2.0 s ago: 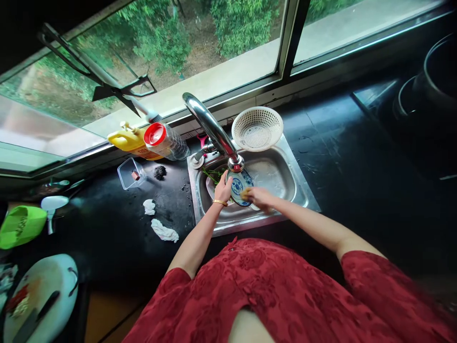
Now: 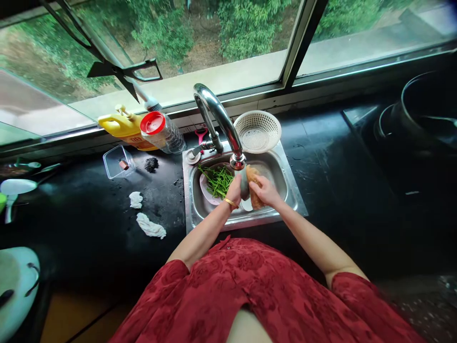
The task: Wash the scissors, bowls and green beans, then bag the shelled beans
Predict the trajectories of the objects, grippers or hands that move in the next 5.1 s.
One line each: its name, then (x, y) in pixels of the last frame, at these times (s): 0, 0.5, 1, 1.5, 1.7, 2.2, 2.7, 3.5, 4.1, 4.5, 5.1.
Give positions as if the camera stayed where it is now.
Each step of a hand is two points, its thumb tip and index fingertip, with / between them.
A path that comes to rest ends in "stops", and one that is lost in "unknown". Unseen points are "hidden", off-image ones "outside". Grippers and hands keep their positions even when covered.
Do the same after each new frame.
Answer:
blue-patterned ceramic bowl: (244, 184) (240, 195) (241, 181) (233, 178) (230, 177) (242, 199) (236, 177) (241, 185) (238, 183) stops
orange-brown sponge: (254, 186) (255, 179) (255, 172) (224, 173) (249, 174) (224, 177) (240, 173) (256, 175) (256, 172) (248, 178) (248, 172)
left hand: (242, 172)/(246, 170) (239, 179)/(242, 178) (227, 172)/(235, 168) unknown

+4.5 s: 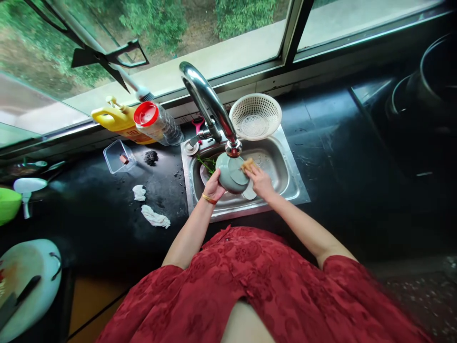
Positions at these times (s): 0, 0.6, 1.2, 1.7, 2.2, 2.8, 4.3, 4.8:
blue-patterned ceramic bowl: (233, 173) (236, 173) (247, 172) (247, 178) (250, 179) (247, 176) (172, 193) (172, 193)
orange-brown sponge: (248, 166) (247, 159) (261, 188) (247, 164) (241, 162) (249, 182) (266, 165) (266, 165)
pink plastic basin: (208, 175) (208, 175) (208, 175) (208, 175) (208, 175) (208, 175) (214, 173) (237, 179)
large bunch of green beans: (208, 165) (208, 165) (208, 165) (208, 165) (208, 165) (208, 165) (208, 165) (237, 174)
left hand: (222, 167)/(227, 162) (228, 166)/(232, 164) (235, 181)/(233, 170) (236, 168)/(235, 167) (236, 166)/(236, 164) (238, 169)/(237, 163) (168, 200)/(157, 194) (241, 192)/(242, 169)
right hand: (249, 177)/(240, 168) (250, 175)/(241, 168) (257, 174)/(258, 172) (247, 168)/(245, 165) (244, 174)/(238, 174) (248, 178)/(243, 181) (239, 177)/(238, 179) (256, 163)/(255, 164)

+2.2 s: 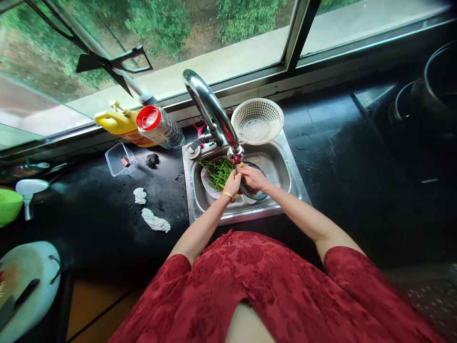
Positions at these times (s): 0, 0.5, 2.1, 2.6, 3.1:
blue-patterned ceramic bowl: (251, 185) (249, 182) (172, 197) stops
orange-brown sponge: (242, 168) (250, 187) (267, 171) stops
pink plastic basin: (216, 180) (216, 180) (217, 179) (239, 185) (236, 185)
large bunch of green beans: (219, 173) (219, 173) (219, 173) (248, 185) (244, 186)
left hand: (237, 172)/(237, 169) (239, 174)/(238, 168) (169, 205)/(158, 199) (242, 197)/(243, 174) (246, 193)/(238, 174)
right hand: (246, 179)/(240, 180) (249, 184)/(244, 186) (240, 182)/(239, 184) (258, 169)/(256, 169) (250, 190)/(251, 189)

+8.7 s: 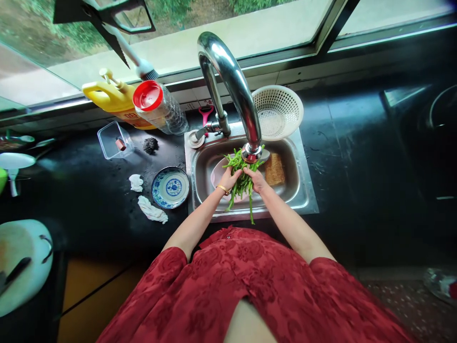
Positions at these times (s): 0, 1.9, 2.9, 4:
large bunch of green beans: (242, 176) (251, 175) (245, 172) (216, 155)
left hand: (241, 170)/(238, 164) (251, 153)/(252, 154) (247, 173)/(241, 163) (212, 173)/(206, 154)
right hand: (242, 168)/(240, 166) (245, 168)/(246, 166) (244, 165)/(241, 162) (255, 169)/(251, 169)

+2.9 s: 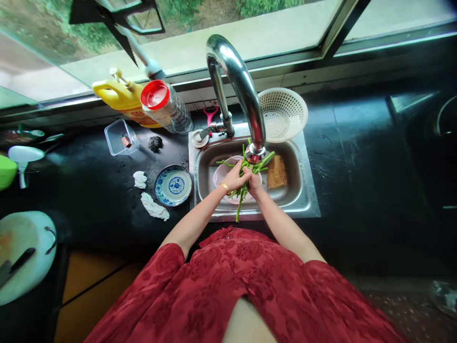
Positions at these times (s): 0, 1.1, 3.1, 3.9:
large bunch of green beans: (247, 173) (219, 156) (172, 185) (172, 185)
left hand: (249, 175)/(244, 164) (215, 173)/(210, 154) (227, 164)/(230, 161) (241, 179)/(241, 169)
right hand: (246, 167)/(244, 164) (257, 171)/(253, 171) (249, 184)/(249, 184) (262, 177)/(259, 176)

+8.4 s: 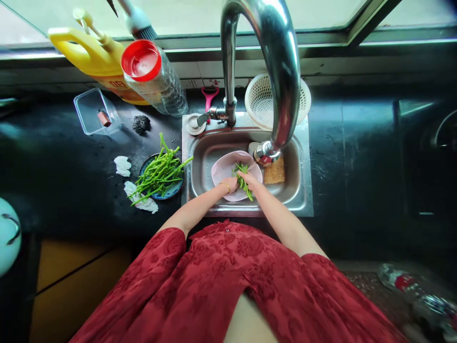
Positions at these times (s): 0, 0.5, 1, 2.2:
small bunch of green beans: (243, 181) (249, 176) (255, 181) (244, 176)
left hand: (238, 185)/(238, 184) (236, 176)/(238, 176) (247, 174)/(246, 169) (241, 171)/(240, 172)

